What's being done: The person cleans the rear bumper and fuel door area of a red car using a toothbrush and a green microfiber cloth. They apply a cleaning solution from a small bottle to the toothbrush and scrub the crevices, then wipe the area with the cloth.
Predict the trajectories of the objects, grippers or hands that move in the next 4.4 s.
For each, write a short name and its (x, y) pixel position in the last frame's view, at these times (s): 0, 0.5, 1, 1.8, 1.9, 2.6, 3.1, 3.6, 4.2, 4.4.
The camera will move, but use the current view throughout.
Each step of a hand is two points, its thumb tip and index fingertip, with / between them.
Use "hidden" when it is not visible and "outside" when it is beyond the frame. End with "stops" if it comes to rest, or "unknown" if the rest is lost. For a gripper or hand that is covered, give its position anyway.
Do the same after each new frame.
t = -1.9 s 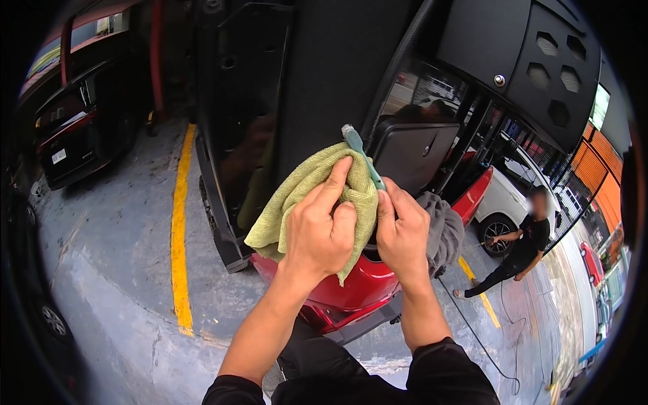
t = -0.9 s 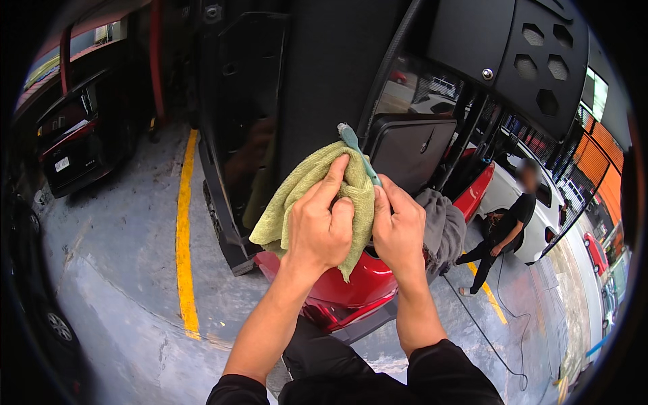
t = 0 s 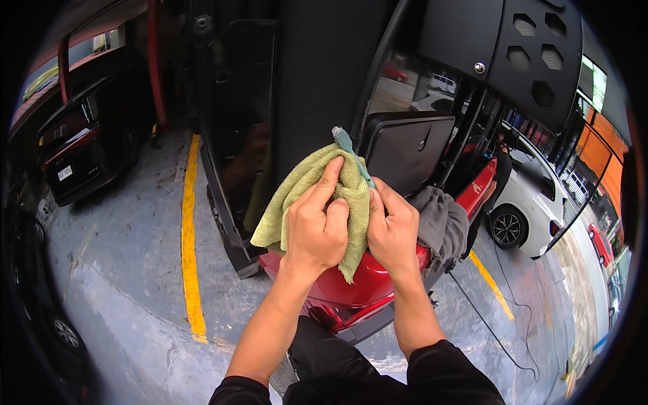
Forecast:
teal toothbrush: (366, 174) (368, 187) (359, 172) (349, 152) (349, 156) (361, 190) (354, 180) (349, 194) (350, 181) (348, 178)
left hand: (337, 198)/(337, 159) (336, 202)/(336, 162) (337, 199)/(336, 158) (334, 199)/(334, 159) (335, 199)/(334, 159) (333, 200)/(330, 161) (330, 201)/(330, 163) (322, 209)/(322, 171) (326, 205)/(326, 164) (327, 203)/(327, 163)
right hand: (371, 193)/(371, 181) (374, 202)/(374, 190) (367, 197)/(365, 186) (363, 200)/(361, 188) (361, 198)/(360, 184) (365, 204)/(365, 192) (359, 201)/(360, 188) (354, 212)/(358, 200) (356, 202)/(358, 189) (354, 203)/(357, 189)

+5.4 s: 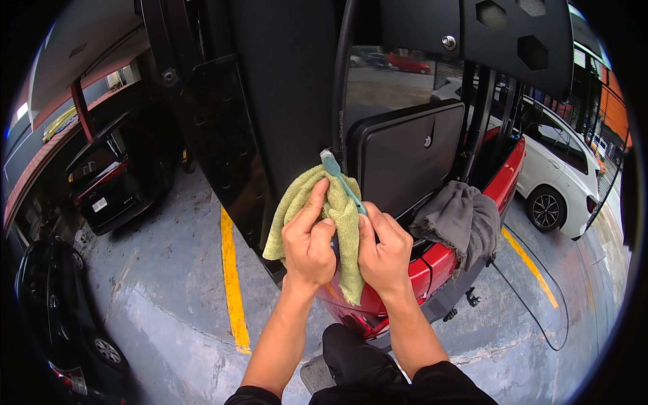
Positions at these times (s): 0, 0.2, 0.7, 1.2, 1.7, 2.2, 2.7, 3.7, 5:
teal toothbrush: (353, 197) (353, 194) (351, 190) (350, 190) (350, 186) (348, 188) (350, 207) (341, 192) (342, 186)
left hand: (324, 219)/(321, 181) (324, 218)/(321, 180) (325, 218)/(323, 179) (326, 218)/(323, 181) (325, 222)/(322, 182) (323, 220)/(321, 180) (316, 227)/(315, 183) (320, 232)/(314, 185) (320, 232)/(318, 187)

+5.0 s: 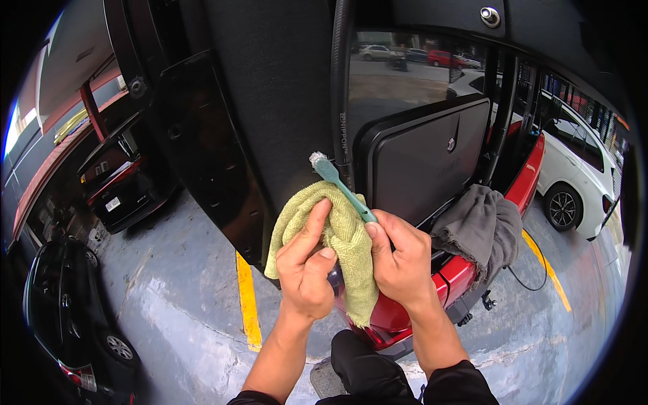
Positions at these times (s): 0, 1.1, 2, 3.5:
teal toothbrush: (353, 199) (364, 209) (371, 208) (310, 224)
green microfiber cloth: (327, 238) (329, 238) (327, 238) (332, 222)
left hand: (326, 254)/(325, 201) (328, 252)/(327, 201) (334, 251)/(332, 201) (323, 253)/(335, 226)
right hand: (370, 226)/(370, 215) (377, 231)/(379, 222) (379, 230)/(380, 221) (348, 256)/(337, 244)

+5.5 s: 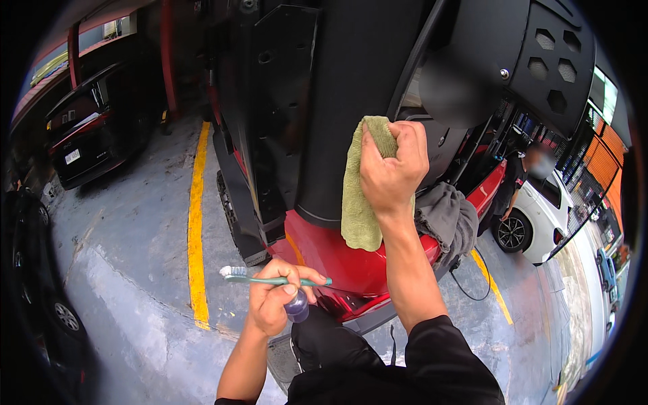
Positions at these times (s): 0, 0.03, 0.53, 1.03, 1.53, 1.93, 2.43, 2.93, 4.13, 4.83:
teal toothbrush: (275, 280) (276, 279) (268, 286) (260, 296) (257, 298) (259, 308) (252, 322) (251, 327) (248, 336) (248, 349)
green microfiber cloth: (364, 182) (366, 173) (356, 174) (370, 185) (376, 166) (374, 173) (367, 198) (394, 180) (396, 181) (386, 212)
small purple bottle: (297, 307) (297, 306) (289, 303) (282, 313) (278, 314) (281, 323) (275, 338) (275, 341) (272, 351) (272, 363)
left hand: (293, 285)/(295, 284) (292, 285)/(294, 283) (288, 292)/(287, 289) (278, 298)/(280, 299) (272, 300)/(274, 302) (275, 310)/(277, 311) (268, 323)/(269, 323) (268, 328)/(268, 328) (264, 336)/(267, 336) (264, 349)/(266, 347)
right hand: (372, 134)/(390, 126) (375, 125)/(393, 117) (370, 134)/(386, 133) (368, 146)/(382, 143) (373, 127)/(388, 116) (374, 136)/(390, 120) (369, 153)/(383, 149) (371, 138)/(383, 129) (386, 135)/(386, 114) (374, 166)/(373, 147)

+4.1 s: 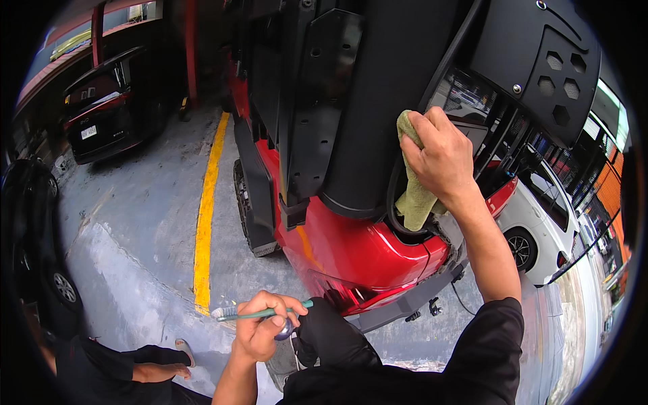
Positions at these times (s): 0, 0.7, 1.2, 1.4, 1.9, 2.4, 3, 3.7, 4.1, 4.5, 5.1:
teal toothbrush: (263, 313) (262, 325) (265, 319) (263, 318) (256, 289) (306, 224) (311, 160) (314, 154) (312, 154) (314, 158) (312, 153)
green microfiber cloth: (415, 177) (404, 206) (410, 190) (416, 186) (368, 280) (327, 300) (291, 253) (295, 249) stops
small purple bottle: (285, 329) (283, 341) (287, 335) (284, 335) (281, 318) (292, 292) (253, 296) (250, 296) (252, 297) (252, 299) (251, 303)
left hand: (280, 312)/(282, 314) (278, 326)/(279, 325) (283, 320)/(284, 320) (283, 320)/(283, 319) (280, 296)/(281, 294) (288, 265)/(296, 230) (245, 275)/(249, 246) (243, 276)/(247, 251) (244, 279)/(248, 252) (243, 282)/(247, 255) (242, 285)/(246, 261)
right hand: (409, 136)/(411, 117) (396, 163)/(397, 145) (396, 150)/(402, 138) (398, 140)/(409, 132) (346, 264)/(343, 237) (326, 259)/(314, 250) (312, 196)/(298, 199) (313, 194)/(301, 196) (314, 194)/(301, 195) (316, 195)/(303, 194) (311, 186)/(299, 189)

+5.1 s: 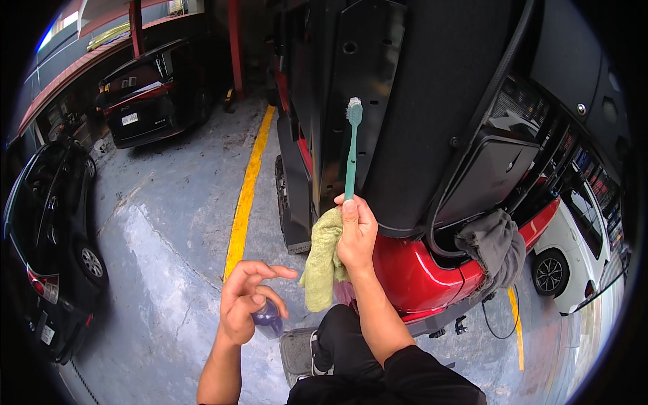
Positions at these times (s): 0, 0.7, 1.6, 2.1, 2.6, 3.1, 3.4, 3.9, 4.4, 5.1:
teal toothbrush: (351, 162) (372, 167) (352, 161) (352, 159) (376, 168) (351, 160) (350, 158) (372, 174) (348, 167) (345, 169)
right hand: (348, 199)/(336, 199) (360, 209)/(346, 202) (350, 200)/(339, 198) (350, 199)/(338, 198) (365, 208)/(349, 204) (351, 199)/(338, 198) (351, 200)/(337, 199) (358, 210)/(342, 206) (348, 201)/(334, 200) (348, 208)/(331, 206)

